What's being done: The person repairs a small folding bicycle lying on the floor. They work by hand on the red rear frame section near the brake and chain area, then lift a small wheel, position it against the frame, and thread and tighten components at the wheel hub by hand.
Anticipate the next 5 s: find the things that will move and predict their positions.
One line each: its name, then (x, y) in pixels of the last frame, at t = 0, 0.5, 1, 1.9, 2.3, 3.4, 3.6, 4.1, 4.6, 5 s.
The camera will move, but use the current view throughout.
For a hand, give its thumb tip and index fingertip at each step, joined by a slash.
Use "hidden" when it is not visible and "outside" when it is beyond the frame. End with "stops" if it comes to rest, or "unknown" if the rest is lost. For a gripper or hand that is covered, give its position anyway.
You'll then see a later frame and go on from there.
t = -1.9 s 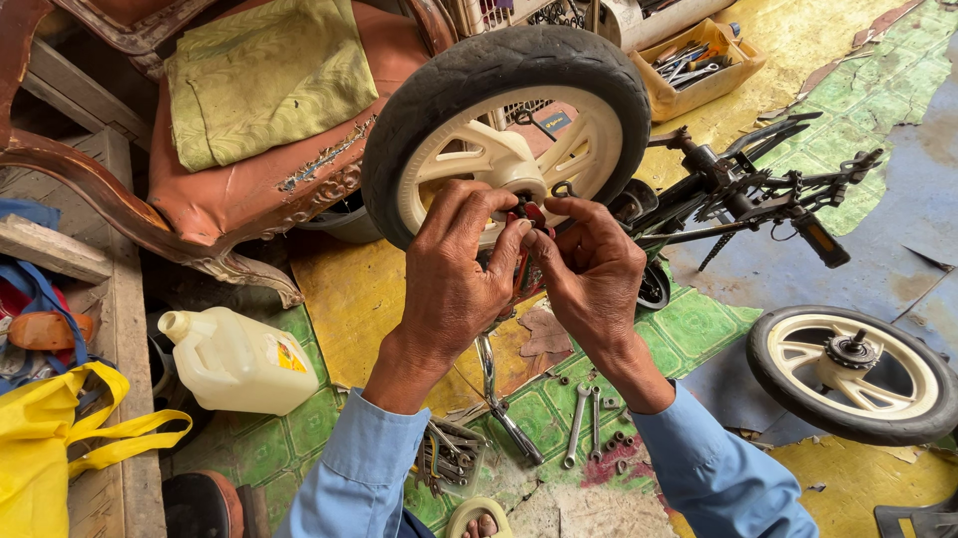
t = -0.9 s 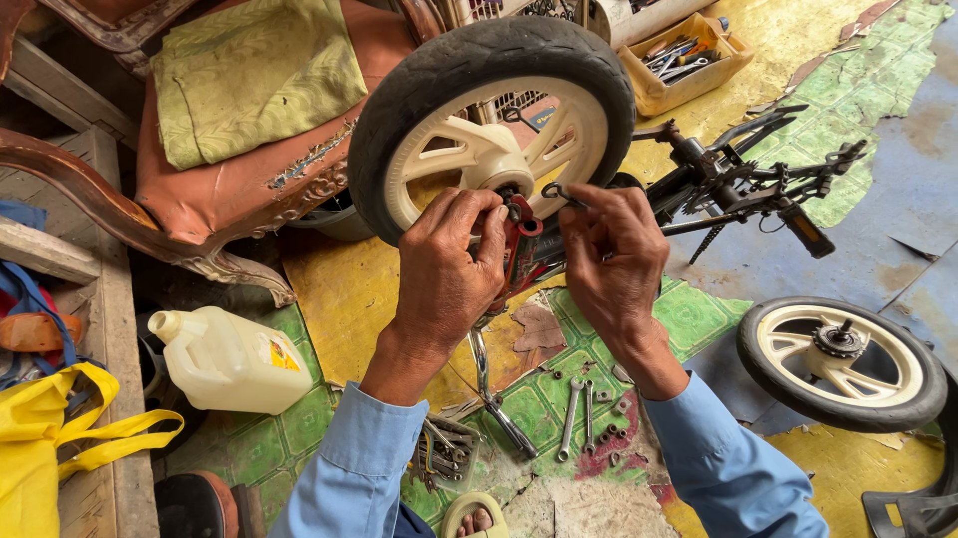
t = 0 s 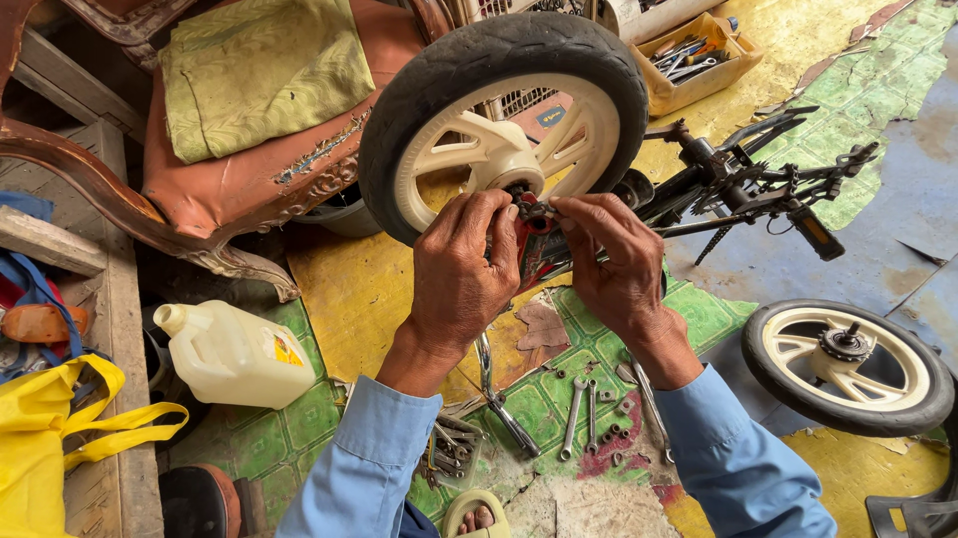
cream spoked wheel with black tire and plain hub: (504, 139) (509, 138) (511, 140) (508, 141) (510, 142) (509, 143) (508, 144) (504, 158) (489, 202) (489, 200)
thin black stay rod with eyelet: (548, 211) (551, 208) (549, 209) (544, 216) (540, 215) (540, 208) (539, 211) (574, 222) stops
right hand: (565, 219)/(556, 199) (543, 218)/(549, 202) (540, 216)/(551, 203) (554, 223)/(554, 211) (547, 225)/(547, 212) (547, 223)/(548, 204) (548, 223)/(550, 206) (602, 233)/(615, 243) (588, 358)/(601, 365) (585, 376)/(580, 369)

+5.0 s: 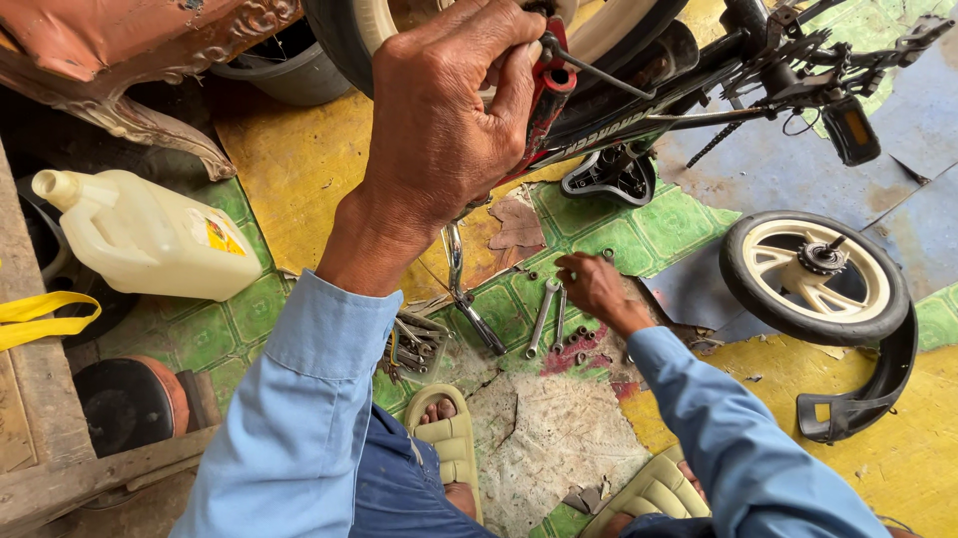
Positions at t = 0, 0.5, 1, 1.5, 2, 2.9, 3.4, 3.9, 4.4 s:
cream spoked wheel with black tire and plain hub: (501, 12) outside outside outside outside outside stops
small metal axle nut: hidden hidden hidden (550, 41) (540, 37) (529, 39) (530, 44) (533, 41) (540, 49)
left hand: (527, 39)/(535, 33) (526, 35)/(535, 16) (526, 36)/(538, 12) (519, 41)/(536, 18) (520, 45)/(535, 19) (505, 37)/(523, 13) stops
right hand: (557, 270)/(553, 263) (534, 268)/(526, 264) (540, 194)/(539, 188) (559, 77)/(570, 46) (540, 70)/(550, 40) (531, 64)/(538, 33) (529, 58)/(540, 36) (530, 42)/(555, 79) (552, 55)/(571, 69)

